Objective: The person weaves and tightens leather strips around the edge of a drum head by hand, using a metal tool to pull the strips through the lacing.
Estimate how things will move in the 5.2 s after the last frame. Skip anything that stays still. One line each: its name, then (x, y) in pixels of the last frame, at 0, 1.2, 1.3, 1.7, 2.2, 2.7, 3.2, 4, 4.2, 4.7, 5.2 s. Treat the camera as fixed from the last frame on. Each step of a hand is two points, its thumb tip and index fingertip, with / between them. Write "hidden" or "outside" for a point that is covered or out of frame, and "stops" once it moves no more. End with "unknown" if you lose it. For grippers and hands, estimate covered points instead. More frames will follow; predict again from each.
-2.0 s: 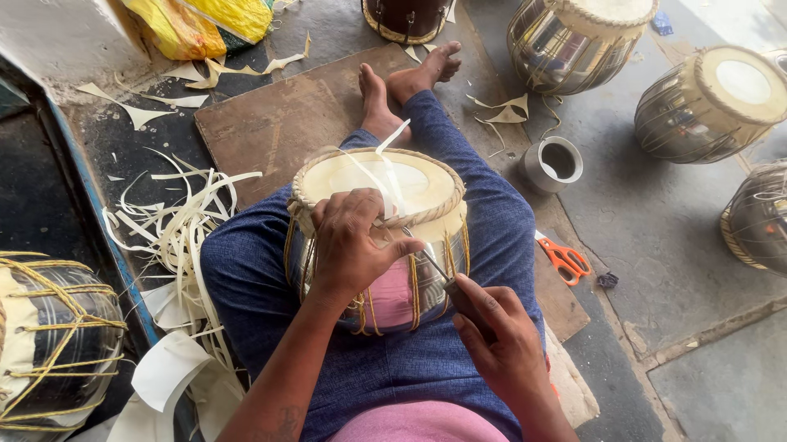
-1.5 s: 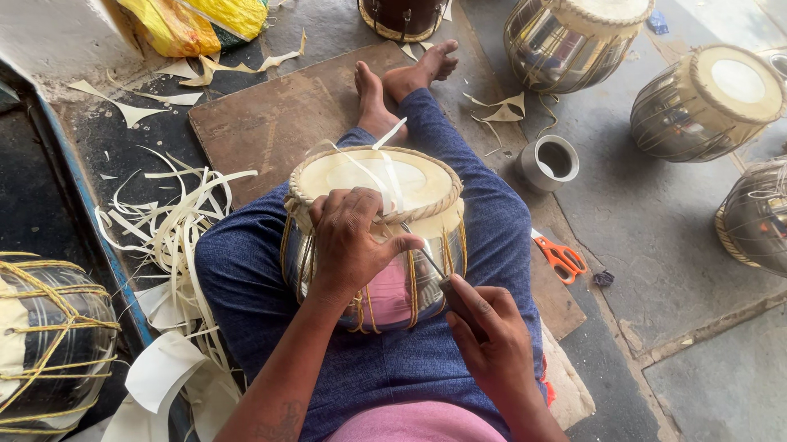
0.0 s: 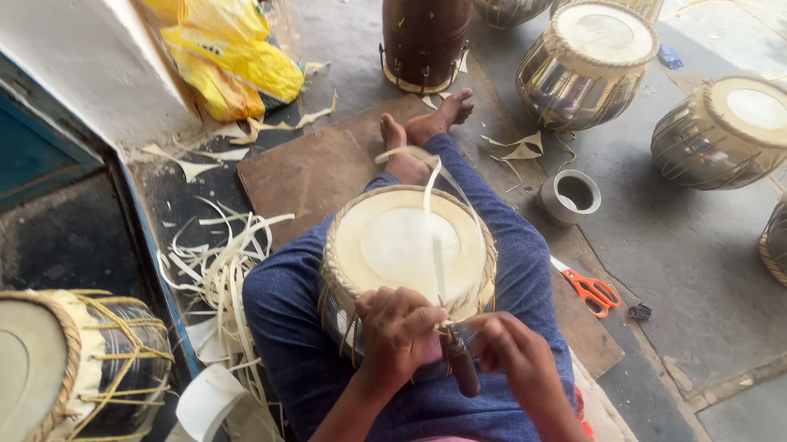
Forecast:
steel tabla drum with braided rim: (408, 264) (415, 268) (415, 268) (415, 268) (415, 268) (411, 269) (401, 269) (418, 281) (410, 269) (403, 269) (392, 280)
wooden-handled metal awl: (459, 356) (459, 356) (459, 356) (459, 356) (459, 356) (460, 342) (452, 355) (659, 413) (650, 411) (617, 407) (617, 407)
cream leather lacing strip: (467, 209) (410, 274) (392, 310) (448, 333) (333, 225) (344, 223) (358, 223) (368, 267) (375, 275) (396, 313) (464, 360)
left hand: (438, 319)/(443, 316) (466, 335)/(457, 327) (478, 352)/(476, 347) (494, 359)/(496, 346) (437, 321)/(430, 313) (412, 287)/(407, 285) (426, 290)/(415, 286) (431, 300)/(426, 290) (425, 300)/(422, 290) (420, 317)/(417, 307) (401, 323)/(394, 299)
right hand: (481, 333)/(465, 329) (508, 354)/(497, 351) (477, 368)/(466, 357) (492, 385)/(489, 374) (491, 374)/(482, 382) (437, 388)/(452, 355) (433, 400)/(429, 367) (635, 411)/(658, 396) (599, 370)/(607, 357) (451, 384)/(465, 382) (484, 382)/(488, 361)

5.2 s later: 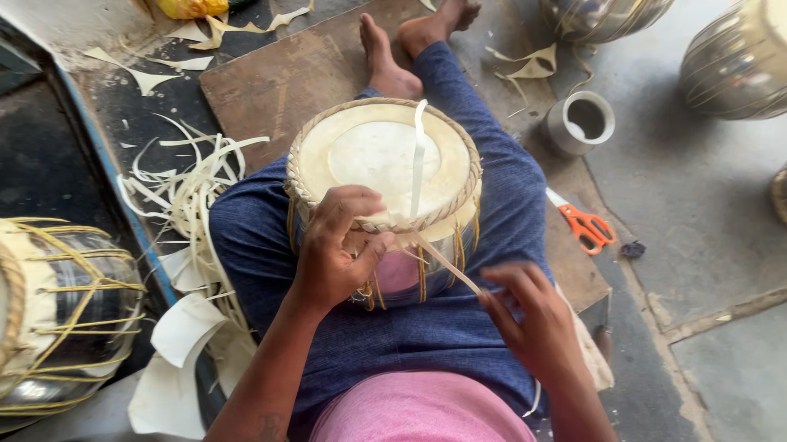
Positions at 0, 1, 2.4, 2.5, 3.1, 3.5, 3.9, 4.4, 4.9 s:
steel tabla drum with braided rim: (385, 190) (398, 200) (395, 204) (391, 202) (388, 196) stops
wooden-handled metal awl: (605, 331) (605, 331) (469, 261) (461, 256) (443, 247) (440, 246) (440, 244) (418, 240) (412, 255)
cream leather lacing strip: (461, 276) (442, 290) (529, 265) stops
cream leather lacing strip: (418, 160) (418, 160) (418, 160) (418, 160) (418, 160) (418, 160) (418, 160) (418, 160) (504, 208)
left hand: (394, 238)/(386, 212) (411, 246)/(408, 230) (398, 188)/(381, 171) (400, 192)/(379, 172) (414, 206)/(378, 173) (417, 208)/(379, 175) (417, 207)/(377, 181) (417, 208)/(383, 190) (411, 253)/(412, 254)
right hand: (481, 299)/(487, 279) (482, 295)/(482, 292) (465, 303)/(474, 240) (456, 290)/(466, 235) (448, 277)/(455, 232) (448, 278)/(454, 235) (449, 274)/(453, 234) (434, 268)/(434, 233) (459, 270)/(440, 282)

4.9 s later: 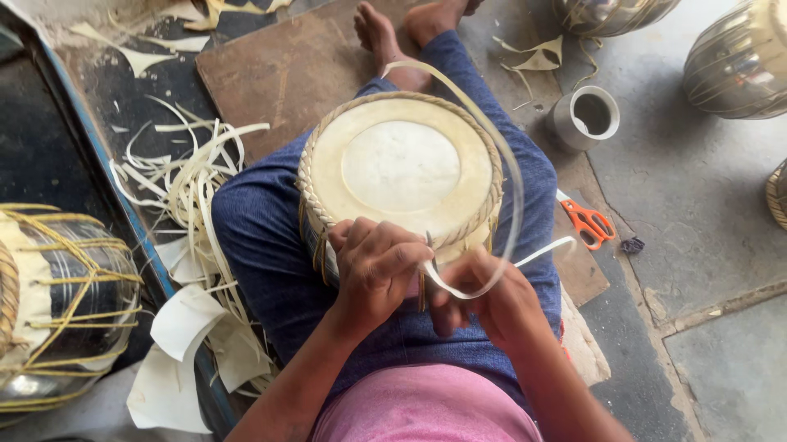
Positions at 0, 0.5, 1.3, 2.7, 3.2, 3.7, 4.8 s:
steel tabla drum with braided rim: (400, 184) (397, 186) (412, 189) (404, 178) (404, 180) (416, 183) (456, 194)
wooden-handled metal awl: (435, 280) (435, 280) (435, 280) (420, 271) (424, 295) (466, 299) (586, 323)
cream leather lacing strip: (514, 203) (505, 257) (491, 259) (298, 90) (340, 91) (358, 115) (478, 254)
left hand: (423, 250)/(425, 252) (421, 251)/(425, 243) (455, 279)/(441, 271) (401, 209)/(393, 203) (416, 206)/(407, 200) (420, 180)/(405, 173) (430, 251)/(434, 224)
right hand: (469, 268)/(448, 279) (456, 271)/(425, 283) (515, 307)/(499, 299) (416, 307)/(434, 281) (414, 323)/(418, 281) (474, 327)/(476, 300) (557, 323)/(551, 314)

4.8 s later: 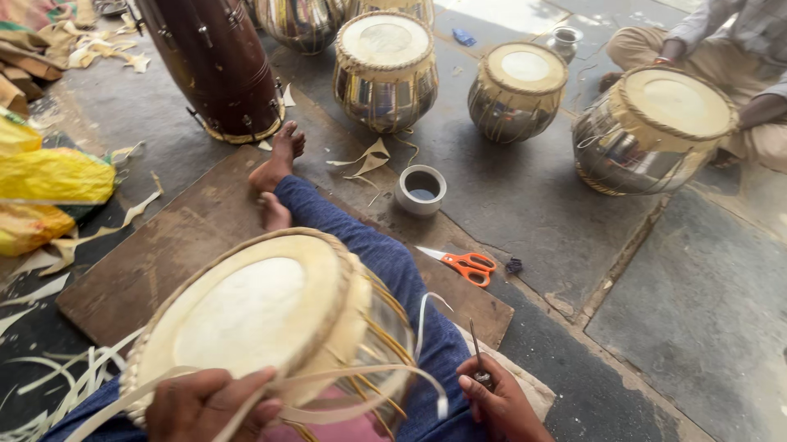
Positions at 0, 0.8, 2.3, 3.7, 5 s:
steel tabla drum with braided rim: (271, 338) (208, 371) (218, 378) (218, 382) (238, 369)
wooden-handled metal awl: (480, 368) (400, 371) (457, 409) (462, 363) (443, 202)
cream leather lacing strip: (320, 374) (208, 406) (403, 409) (408, 434) (408, 434)
left hand: (279, 396)/(266, 372) (281, 372)/(276, 353) (286, 429)/(267, 425) outside/(244, 441) outside
right hand: (461, 381)/(459, 374) (387, 377)/(380, 357) (445, 433)/(453, 420) (431, 378)/(424, 355) (449, 211)/(454, 193)

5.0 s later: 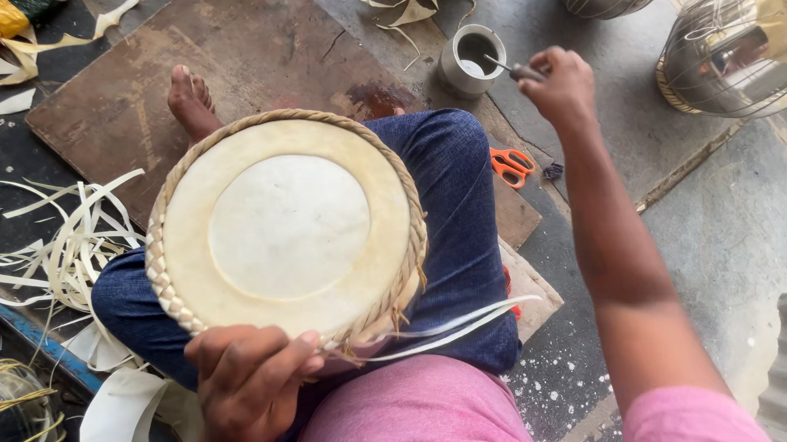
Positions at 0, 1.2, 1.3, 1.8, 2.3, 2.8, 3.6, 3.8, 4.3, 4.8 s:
steel tabla drum with braided rim: (287, 236) (290, 263) (289, 268) (284, 260) (253, 238) (281, 248) (293, 226) (285, 229) (308, 230) (301, 225)
wooden-handled metal awl: (521, 72) (367, 258) (355, 276) (288, 356) (285, 290) stops
cream leather lacing strip: (443, 340) (443, 340) (443, 340) (443, 340) (443, 340) (399, 358) (369, 355) (341, 366) (340, 394) (318, 332)
left hand: (322, 355)/(314, 339) (331, 366)/(321, 349) (329, 372)/(322, 354) (302, 347)/(301, 332) (251, 277)/(240, 264) (327, 326)/(300, 327) (313, 290)/(298, 309) (290, 295)/(279, 309) (328, 263)/(310, 288) (304, 352)/(314, 364)
right hand: (524, 86)/(538, 64) (308, 308)/(304, 289) (289, 321)/(288, 306) (248, 314)/(258, 323) (318, 220)/(323, 220) (411, 344)/(429, 304) (388, 367)/(390, 345) (375, 383)/(361, 376) outside (359, 401)/(354, 403)

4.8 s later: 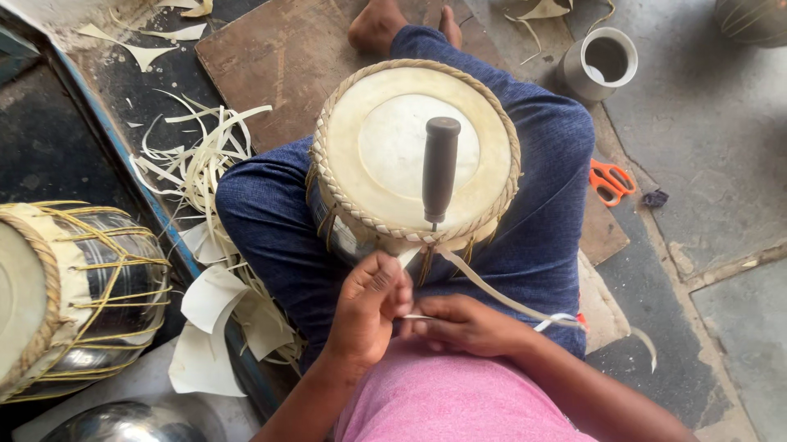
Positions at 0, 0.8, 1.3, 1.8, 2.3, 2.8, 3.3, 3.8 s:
wooden-handled metal awl: (439, 172) (439, 172) (439, 172) (446, 197) (453, 198) (456, 195) (460, 193) (435, 165)
cream leather lacing strip: (407, 259) (380, 318) (389, 335) (378, 338) (373, 336) (364, 335) (381, 332) (405, 301)
left hand: (393, 271)/(397, 285) (439, 316)/(443, 300) (417, 282)/(421, 272) (414, 284)/(418, 273) (415, 290)/(419, 278) (421, 286)/(426, 271) (419, 282)/(414, 263) (434, 231)/(425, 207)
right hand: (424, 333)/(418, 335) (470, 298)/(471, 292) (458, 151)/(486, 112) (414, 131)/(422, 131) (424, 139)/(425, 137) (430, 136)/(430, 133) (440, 135)/(439, 137) (411, 119)/(414, 74)

